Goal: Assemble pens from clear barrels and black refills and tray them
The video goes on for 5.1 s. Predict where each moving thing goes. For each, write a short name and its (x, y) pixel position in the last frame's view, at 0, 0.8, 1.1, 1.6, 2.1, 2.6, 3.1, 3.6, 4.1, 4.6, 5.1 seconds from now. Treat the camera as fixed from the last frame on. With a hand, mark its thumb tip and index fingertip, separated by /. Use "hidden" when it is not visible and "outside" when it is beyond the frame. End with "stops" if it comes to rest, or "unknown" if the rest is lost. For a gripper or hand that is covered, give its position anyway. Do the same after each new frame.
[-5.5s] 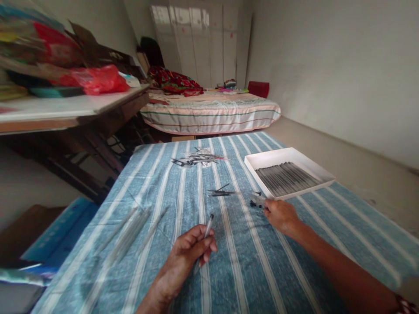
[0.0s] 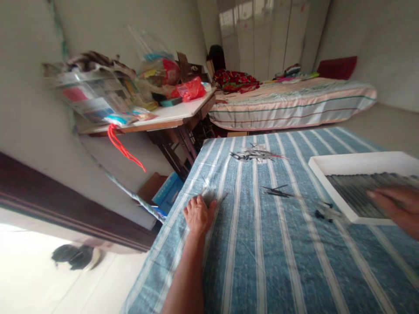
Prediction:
bunch of clear pen barrels: (209, 196) (213, 198) (221, 199) (251, 206) (251, 214) stops
clear pen barrel: hidden hidden hidden hidden hidden hidden (235, 201) (239, 201) (239, 207) (249, 213) (250, 216)
black pen refill: (280, 187) (280, 187) (280, 187) (280, 187) (280, 187) (280, 187) (280, 187) (280, 187) (278, 182) (271, 202) (272, 204)
left hand: (213, 201)/(202, 197) (218, 202)/(205, 197) (220, 203)/(214, 199) (244, 214)/(244, 205) (236, 215)/(237, 205) (234, 211)/(235, 210) (237, 205)/(233, 201) (242, 207)/(239, 206) (241, 205)/(246, 201) (253, 217)/(258, 211) (256, 220)/(260, 212)

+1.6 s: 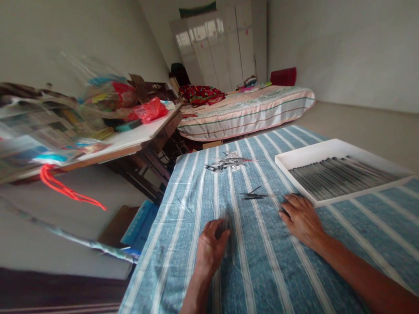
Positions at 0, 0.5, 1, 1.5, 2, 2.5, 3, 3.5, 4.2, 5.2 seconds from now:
bunch of clear pen barrels: (224, 224) (227, 233) stops
clear pen barrel: hidden hidden hidden (214, 219) (216, 220) (218, 225) (227, 230) (229, 233) (234, 235) (247, 243)
black pen refill: (255, 189) (255, 189) (255, 189) (255, 189) (255, 189) (253, 188) (247, 212) (248, 214) hidden hidden
left hand: (226, 231)/(225, 221) (219, 234)/(219, 223) (216, 230)/(217, 229) (217, 224)/(213, 220) (220, 225)/(218, 225) (218, 224)/(225, 217) (231, 234)/(237, 224) (233, 237)/(239, 225) (236, 238)/(244, 229) (249, 247)/(257, 233)
right hand: (282, 210)/(282, 208) (282, 211)/(279, 209) (287, 209)/(279, 207) (291, 204)/(285, 203) (279, 197)/(275, 200) (265, 187)/(263, 191) (263, 202)/(263, 209) (263, 205)/(264, 211) (264, 216)/(255, 215) (277, 227)/(274, 230)

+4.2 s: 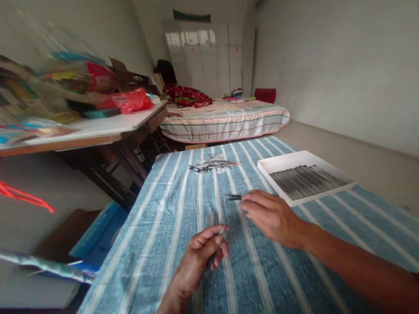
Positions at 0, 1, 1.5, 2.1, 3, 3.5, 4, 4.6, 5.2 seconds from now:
clear pen barrel: (220, 234) (232, 242) (237, 247) (241, 252) (242, 252) (245, 253) (245, 253) (246, 256) (250, 256)
small black pen end plug: hidden (258, 223) (244, 240) (245, 249) hidden hidden hidden hidden hidden
left hand: (222, 235)/(229, 228) (235, 245)/(241, 232) (240, 251)/(246, 240) (244, 256)/(247, 263) (244, 256)/(245, 267) (249, 257)/(244, 271) (251, 257)/(247, 270) (253, 259)/(251, 272) (253, 262)/(255, 272)
right hand: (251, 212)/(242, 212) (261, 224)/(257, 228) (248, 240)/(244, 245) (251, 248)/(248, 257) (245, 247)/(249, 258) (250, 251)/(251, 253) (247, 249)/(257, 259) (249, 251)/(259, 262) (249, 247)/(256, 256)

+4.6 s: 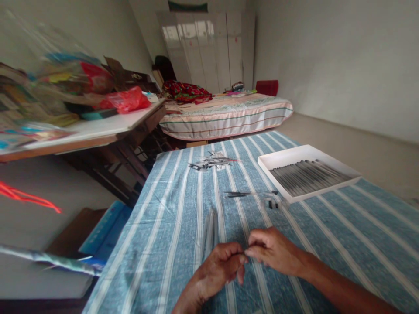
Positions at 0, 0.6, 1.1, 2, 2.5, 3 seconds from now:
clear pen barrel: (244, 254) (247, 254) (244, 245) (224, 234) (215, 234) (216, 236)
small black pen end plug: hidden hidden hidden (221, 219) (192, 223) (196, 222)
clear pen cap: hidden hidden hidden (260, 207) (246, 250) (238, 248)
left hand: (250, 257)/(248, 270) (250, 259)/(253, 269) (245, 252)/(246, 261) (235, 239)/(229, 245) (218, 229)/(215, 229) (219, 230)/(217, 231)
right hand: (246, 249)/(256, 260) (246, 245)/(254, 254) (242, 232)/(254, 243) (259, 206)/(265, 209) (244, 257)/(248, 266) (241, 254)/(248, 263)

